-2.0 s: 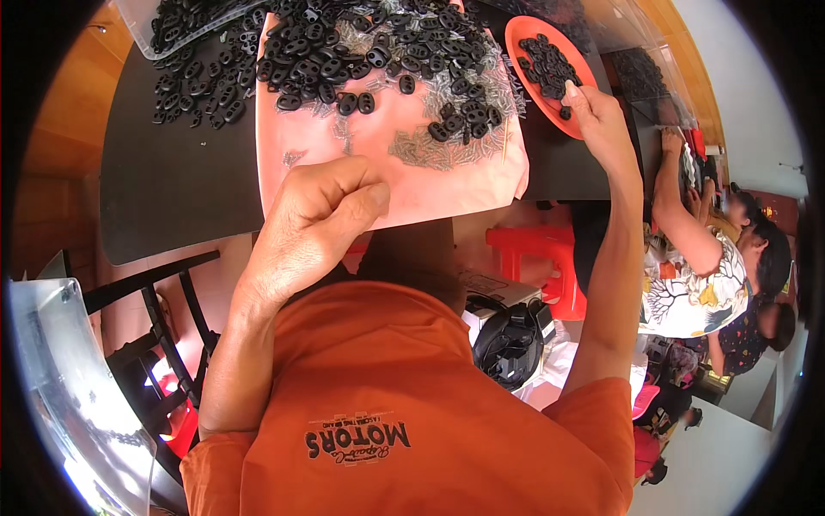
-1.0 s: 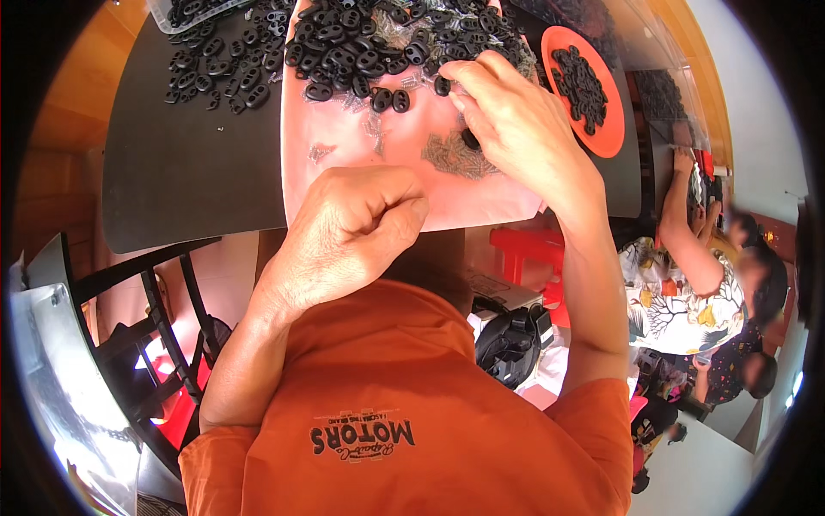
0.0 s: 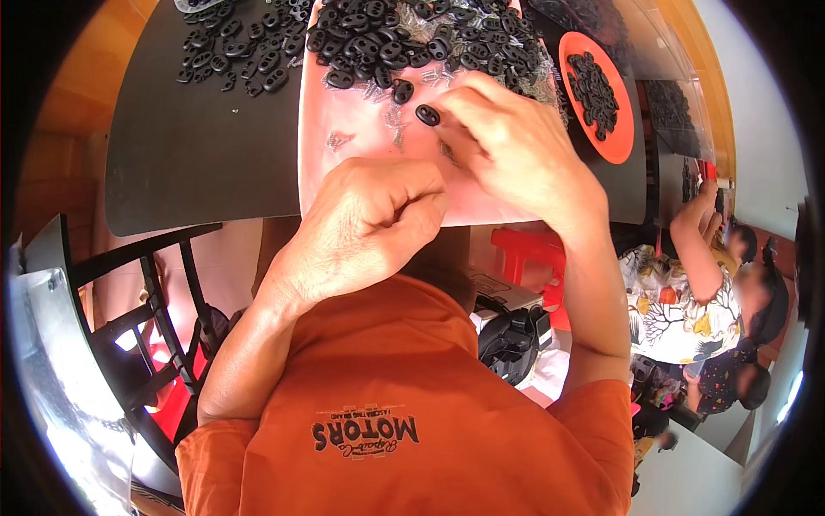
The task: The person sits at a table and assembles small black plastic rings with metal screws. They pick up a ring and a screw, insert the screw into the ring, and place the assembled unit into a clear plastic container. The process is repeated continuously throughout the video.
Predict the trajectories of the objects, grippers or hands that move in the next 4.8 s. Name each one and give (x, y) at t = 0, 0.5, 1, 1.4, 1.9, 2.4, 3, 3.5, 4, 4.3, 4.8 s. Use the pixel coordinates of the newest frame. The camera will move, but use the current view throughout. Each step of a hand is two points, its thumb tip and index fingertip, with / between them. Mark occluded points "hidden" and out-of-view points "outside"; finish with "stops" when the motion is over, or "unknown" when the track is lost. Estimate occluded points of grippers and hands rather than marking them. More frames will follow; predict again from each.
black oval cord-lock shell: (428, 115) (427, 121) (420, 125) (423, 133) stops
black oval cord-lock shell: (402, 92) (402, 92) (402, 92) (402, 92) (402, 92) (402, 92) (402, 92) (402, 92) (405, 109) (411, 113) hidden
left hand: (428, 201)/(416, 225) (426, 212)/(415, 236) (427, 215)/(415, 237) (428, 218)/(419, 235) (435, 221)/(418, 230) (434, 216)/(421, 226) (434, 218)/(422, 224) (435, 221)/(420, 232) (433, 221)/(419, 238) (433, 222)/(420, 238) (427, 133)/(409, 127)
right hand: (461, 125)/(451, 108) (469, 109)/(470, 99) (450, 133)/(443, 117) (461, 103)/(456, 89) (457, 102)/(453, 89) (474, 107)/(471, 91) (442, 79)/(433, 65) (452, 101)/(442, 83) (423, 123)/(426, 102) (412, 118)/(424, 101) (450, 141)/(441, 121)

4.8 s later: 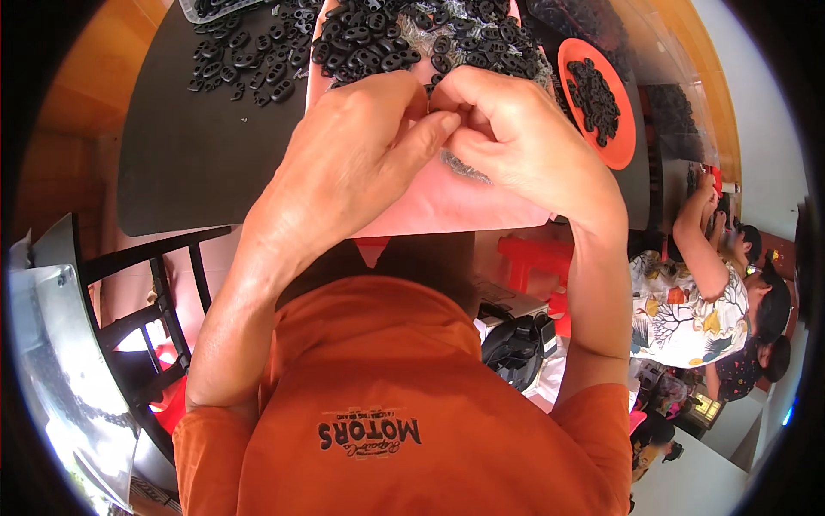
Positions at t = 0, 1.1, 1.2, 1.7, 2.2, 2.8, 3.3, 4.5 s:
black oval cord-lock shell: hidden (474, 99) (475, 105) (467, 158) (431, 185) hidden hidden hidden
left hand: (430, 118)/(413, 115) (391, 54)/(363, 62) (404, 86)/(382, 90) (451, 171)/(444, 186) (412, 169)/(418, 189) (417, 173)/(416, 181) (415, 153)/(417, 175) (402, 237)/(402, 242)
right hand: (451, 128)/(443, 109) (481, 96)/(467, 85) (483, 103)/(469, 94) (470, 163)/(478, 150) (431, 188)/(442, 177) (408, 81)/(410, 68) (436, 157)/(434, 145) (422, 229)/(456, 243)

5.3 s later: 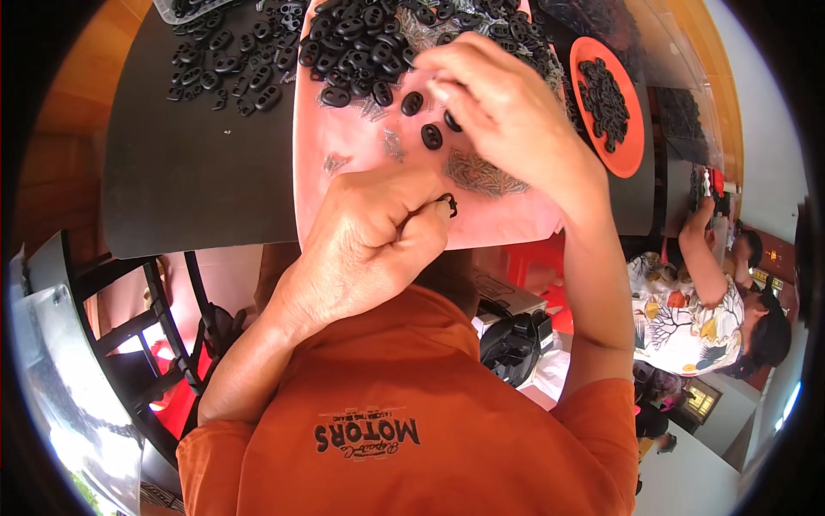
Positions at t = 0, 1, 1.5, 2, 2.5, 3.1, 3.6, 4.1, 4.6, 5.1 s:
black two-hole cord-lock insert: (446, 204) (416, 225) (410, 227) (397, 211) (373, 203) (361, 208) (373, 200) (375, 208) stops
small metal spring: hidden hidden hidden (425, 121) (400, 191) (396, 187) (392, 184) hidden hidden hidden
left hand: (426, 205)/(415, 225) (393, 231)/(376, 241) (388, 233)/(373, 244) (381, 220)/(382, 237) (356, 206)/(392, 198) (348, 210)/(376, 212) (357, 209)/(378, 215) (366, 217)/(381, 223) (364, 217)/(361, 242) (368, 224)/(375, 237)
right hand: (441, 87)/(441, 76) (439, 111)/(439, 102) (428, 118)/(433, 108) (442, 134)/(449, 128) (430, 190)/(429, 186) (411, 201)/(404, 187) (394, 185)/(406, 177) (379, 190)/(391, 183) (376, 193)/(390, 187) (375, 201)/(396, 200)

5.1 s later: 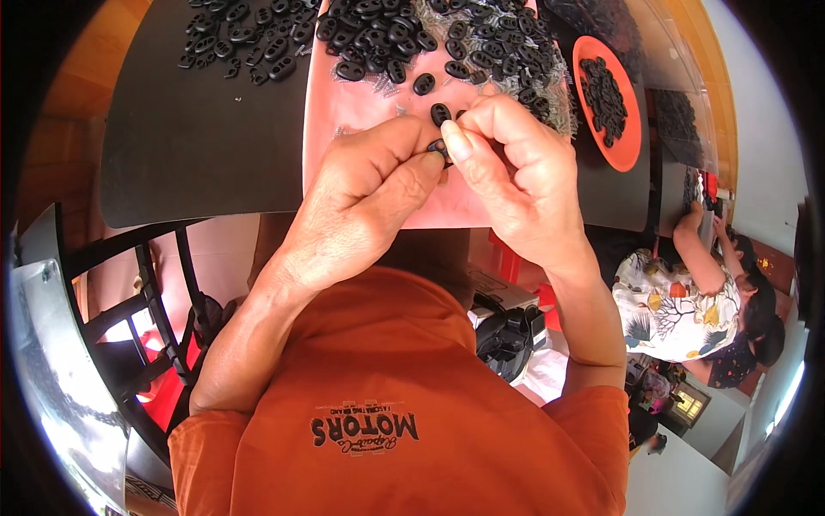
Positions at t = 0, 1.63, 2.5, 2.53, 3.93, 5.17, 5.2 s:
black oval cord-lock shell: (440, 115) (461, 92) (455, 86) (456, 87) (497, 137) (484, 133) (485, 135)
black two-hole cord-lock insert: (440, 152) (484, 155) (480, 147) (480, 145) (478, 143) (482, 132) (483, 134)
left hand: (436, 161)/(439, 178) (465, 160)/(456, 167) (462, 151)/(464, 161) (461, 152)/(464, 160) (468, 149)/(466, 165) (466, 134)/(478, 149) (466, 134)/(477, 152)
right hand: (444, 141)/(465, 141) (482, 86)/(483, 76) (466, 88)/(477, 77) (468, 89)/(479, 79) (509, 116)/(520, 138) (467, 161)/(499, 111) (469, 162)/(502, 113)

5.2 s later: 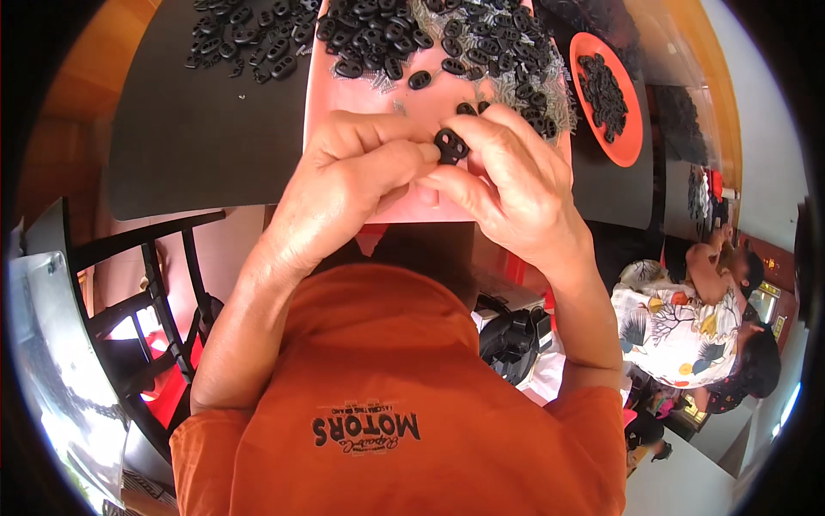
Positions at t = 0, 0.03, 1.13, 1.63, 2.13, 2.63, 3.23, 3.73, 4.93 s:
black oval cord-lock shell: (451, 146) (452, 148) hidden (427, 184) (420, 161) (594, 131) hidden hidden hidden
black two-hole cord-lock insert: (441, 147) (442, 149) hidden (418, 193) hidden hidden hidden hidden hidden
black oval cord-lock shell: (419, 80) (419, 80) (419, 80) (419, 80) (419, 80) (419, 80) (419, 80) (392, 105) (401, 104)
left hand: (423, 150)/(439, 164) (424, 150)/(439, 167) (408, 176)/(395, 210) (400, 179)/(388, 208) (436, 186)/(404, 192) (433, 173)/(396, 192) (417, 185)/(405, 198) (412, 196)/(404, 201) (400, 207)/(393, 212)
right hand: (427, 177)/(455, 126) (430, 177)/(457, 127) (412, 207)/(449, 188) (450, 187)/(457, 198) (445, 165)/(442, 193) (607, 105)/(592, 124) (442, 115)/(423, 90) (439, 108)/(419, 91) (446, 89)/(444, 79)

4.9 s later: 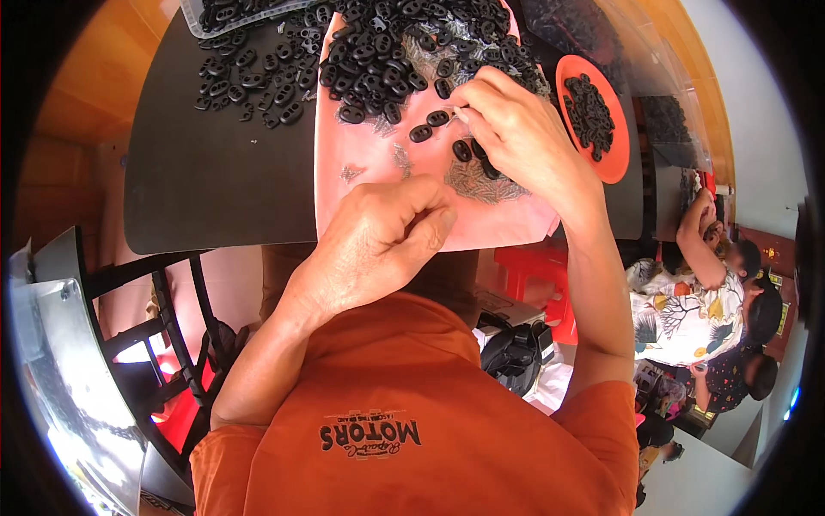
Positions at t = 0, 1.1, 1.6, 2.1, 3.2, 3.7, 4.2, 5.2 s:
black two-hole cord-lock insert: hidden hidden hidden (463, 182) (455, 185) (459, 189) (447, 217) (451, 197)
left hand: (442, 217)/(435, 222) (442, 217)/(431, 228) (446, 210)/(435, 221) (454, 164)/(451, 197) (438, 195)/(433, 207) (443, 197)/(438, 210) (424, 221)/(418, 228) (441, 206)/(446, 209)
right hand: (470, 112)/(467, 103) (444, 106)/(431, 92) (405, 100)/(415, 92) (465, 195)/(481, 182) (478, 147)/(482, 143) (468, 98)/(458, 89) (462, 127)/(456, 116) (474, 134)/(460, 118)

